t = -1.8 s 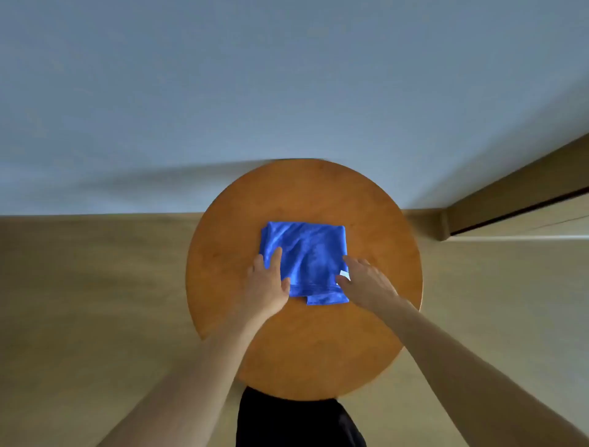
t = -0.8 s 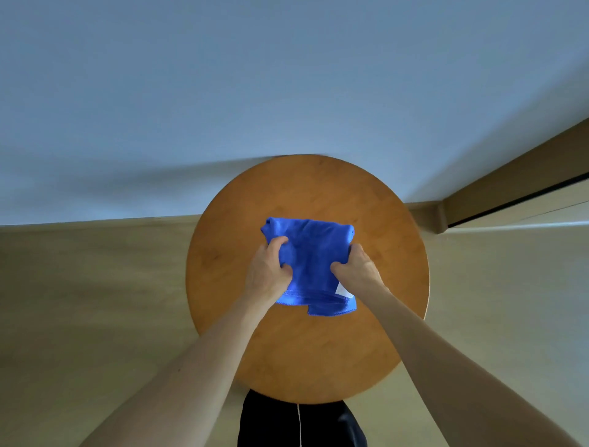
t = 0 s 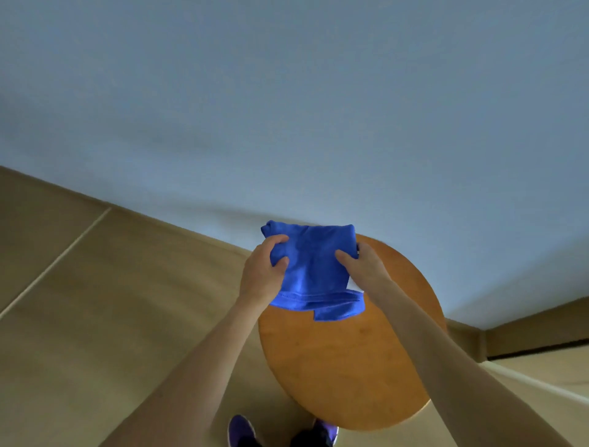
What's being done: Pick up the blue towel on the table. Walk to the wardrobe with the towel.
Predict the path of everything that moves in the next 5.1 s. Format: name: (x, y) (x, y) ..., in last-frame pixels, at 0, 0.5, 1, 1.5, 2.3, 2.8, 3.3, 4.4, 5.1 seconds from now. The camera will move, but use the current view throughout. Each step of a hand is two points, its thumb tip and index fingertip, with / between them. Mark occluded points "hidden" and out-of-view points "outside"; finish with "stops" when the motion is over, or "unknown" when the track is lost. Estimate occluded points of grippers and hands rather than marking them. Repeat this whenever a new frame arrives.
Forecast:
blue towel: (313, 268) (156, 267) outside outside outside outside outside outside outside
left hand: (282, 259)/(285, 240) (110, 262)/(109, 245) outside outside outside outside outside outside outside
right hand: (339, 251)/(342, 251) (187, 246)/(197, 238) outside outside outside outside outside outside outside

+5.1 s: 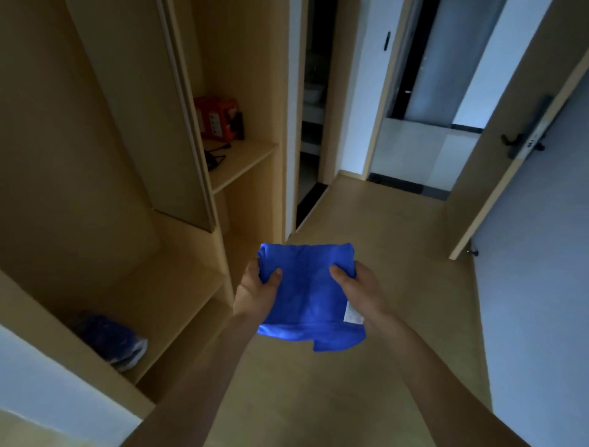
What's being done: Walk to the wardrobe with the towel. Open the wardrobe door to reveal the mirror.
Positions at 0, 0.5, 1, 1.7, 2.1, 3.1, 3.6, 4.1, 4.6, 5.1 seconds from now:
blue towel: (307, 294) (288, 236) (239, 202) (233, 181) (228, 187) (207, 182) (205, 184) (212, 176) (236, 174) (264, 173)
framed mirror door: (152, 106) (152, 106) (152, 106) (152, 106) (152, 106) (152, 106) (146, 80) (143, 75) (159, 77) (175, 75)
left hand: (277, 269)/(268, 266) (266, 218)/(259, 216) (217, 191)/(210, 191) (207, 175)/(198, 179) (201, 177)/(193, 183) (182, 168)/(179, 166) (180, 164)/(180, 171) (191, 145)/(180, 134) (215, 142)/(206, 132) (239, 142)/(234, 138)
right hand: (333, 265)/(330, 271) (305, 215)/(305, 221) (248, 182)/(251, 186) (232, 158)/(233, 156) (223, 161)/(223, 161) (213, 157)/(208, 152) (192, 136)/(187, 126) (190, 132)/(187, 130) (206, 137)/(203, 136) (230, 141)/(227, 140)

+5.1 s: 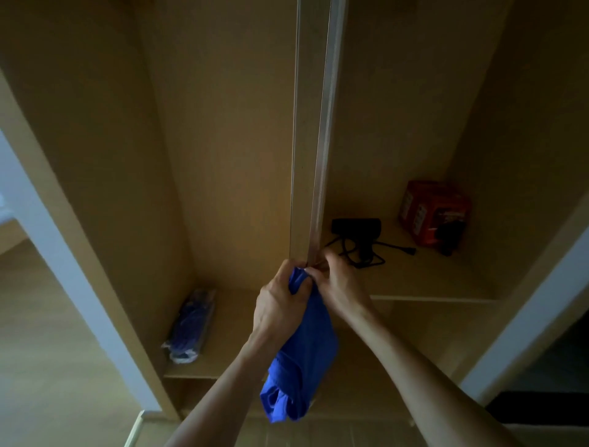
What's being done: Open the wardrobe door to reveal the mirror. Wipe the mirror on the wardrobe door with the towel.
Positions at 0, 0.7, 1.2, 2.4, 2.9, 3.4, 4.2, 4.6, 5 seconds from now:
blue towel: (302, 348) (304, 389) (317, 389) (376, 354) (379, 360) (377, 353) (372, 329) (359, 322) (357, 328)
framed mirror door: (311, 157) (327, 187) (334, 191) (351, 151) (355, 124) (349, 127) (322, 143) stops
left hand: (307, 276)/(308, 266) (315, 309)/(315, 299) (331, 312)/(334, 303) (386, 291)/(390, 273) (398, 300)/(390, 278) (392, 292)/(390, 271) (387, 276)/(378, 244) (367, 268)/(359, 241) (359, 271)/(352, 245)
right hand: (306, 265)/(310, 260) (312, 296)/(316, 295) (328, 298)/(330, 288) (381, 271)/(378, 256) (380, 277)/(378, 260) (385, 272)/(380, 263) (392, 252)/(389, 246) (386, 256)/(382, 255) (390, 264)/(389, 246)

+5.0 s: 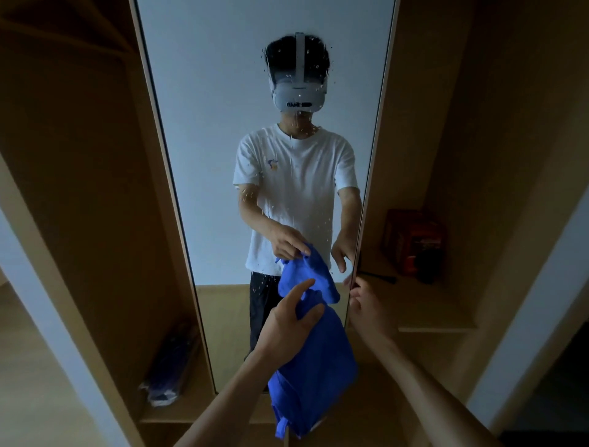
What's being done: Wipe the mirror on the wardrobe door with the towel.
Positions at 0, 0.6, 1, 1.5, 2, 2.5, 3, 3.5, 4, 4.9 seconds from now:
blue towel: (315, 362) (289, 355) (275, 338) (279, 354) (278, 347) (302, 337) (288, 341) (289, 340) (257, 283) (223, 122)
left hand: (317, 303)/(312, 277) (285, 301)/(287, 281) (254, 308)/(249, 269) (264, 286)/(265, 270) (255, 280)/(252, 292) (312, 333)/(285, 286) (290, 312)/(270, 287) (277, 278)/(282, 269) (255, 246)/(237, 230) (182, 109)/(167, 68)
right hand: (354, 294)/(354, 276) (325, 311)/(316, 322) (300, 319)/(307, 322) (288, 326)/(293, 325) (288, 316)/(289, 299) (296, 308)/(286, 291) (296, 323)/(300, 285) (292, 281)/(292, 257) (247, 236)/(260, 226) (224, 101)/(226, 89)

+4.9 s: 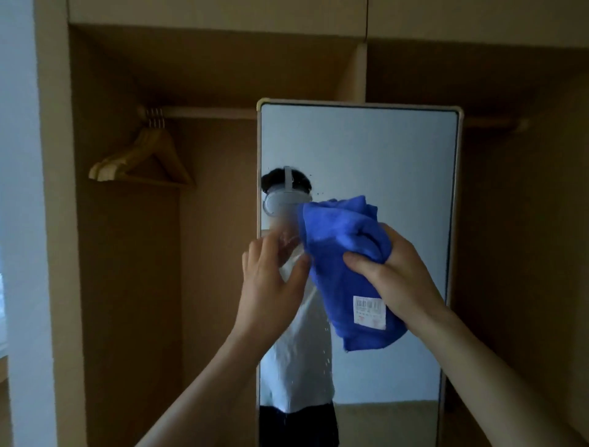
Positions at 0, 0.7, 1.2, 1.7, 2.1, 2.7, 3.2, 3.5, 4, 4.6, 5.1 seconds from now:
blue towel: (348, 269) (336, 150) (334, 146) (329, 154) (320, 152) (322, 178) (339, 177) (366, 137) (398, 139) (384, 164) (379, 167)
framed mirror door: (354, 295) (358, 239) (356, 229) (357, 233) (358, 230) (355, 234) (356, 240) (358, 234) (352, 238) (347, 240) (343, 240)
left hand: (305, 256)/(292, 224) (288, 168)/(256, 130) (292, 171)/(270, 132) (274, 168)/(260, 132) (260, 164)/(261, 141) (253, 159)/(273, 154) (269, 161)/(256, 149) (282, 162)/(259, 145) (291, 165)/(258, 152) (310, 171)/(259, 155) (308, 176)/(260, 160)
right hand: (349, 252)/(352, 243) (331, 159)/(324, 127) (313, 178)/(303, 121) (305, 175)/(293, 141) (293, 161)/(284, 135) (295, 202)/(283, 170) (316, 201)/(304, 170) (337, 140)/(329, 111) (378, 134)/(367, 112) (360, 175)/(350, 148) (354, 176)/(348, 151)

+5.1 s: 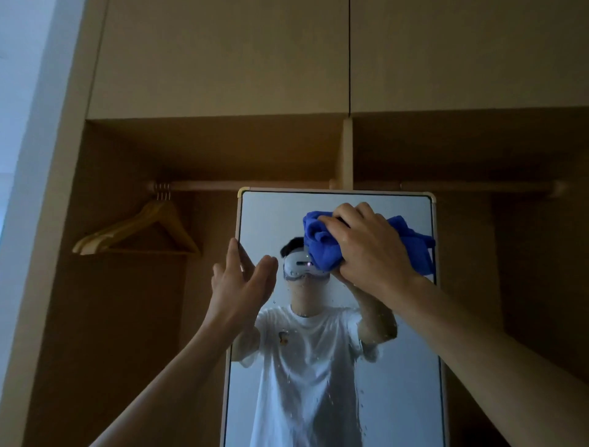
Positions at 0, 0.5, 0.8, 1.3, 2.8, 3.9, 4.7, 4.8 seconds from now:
blue towel: (366, 243) (365, 241) (373, 222) (385, 223) (431, 251) (408, 244) (256, 246) (258, 248)
framed mirror door: (335, 327) (330, 324) (330, 320) (335, 319) (336, 331) (333, 323) (328, 318) (331, 318)
left hand: (275, 255)/(235, 235) (265, 249)/(238, 233) (269, 240)/(236, 222) (276, 260)/(235, 237) (277, 263)/(236, 243) (270, 258)/(237, 240) (232, 253)/(253, 252) (226, 256)/(249, 259)
right hand: (338, 253)/(329, 225) (344, 254)/(329, 221) (353, 220)/(338, 196) (356, 221)/(347, 201) (401, 249)/(396, 227) (407, 222)/(425, 209) (242, 224)/(249, 205) (243, 227)/(248, 214)

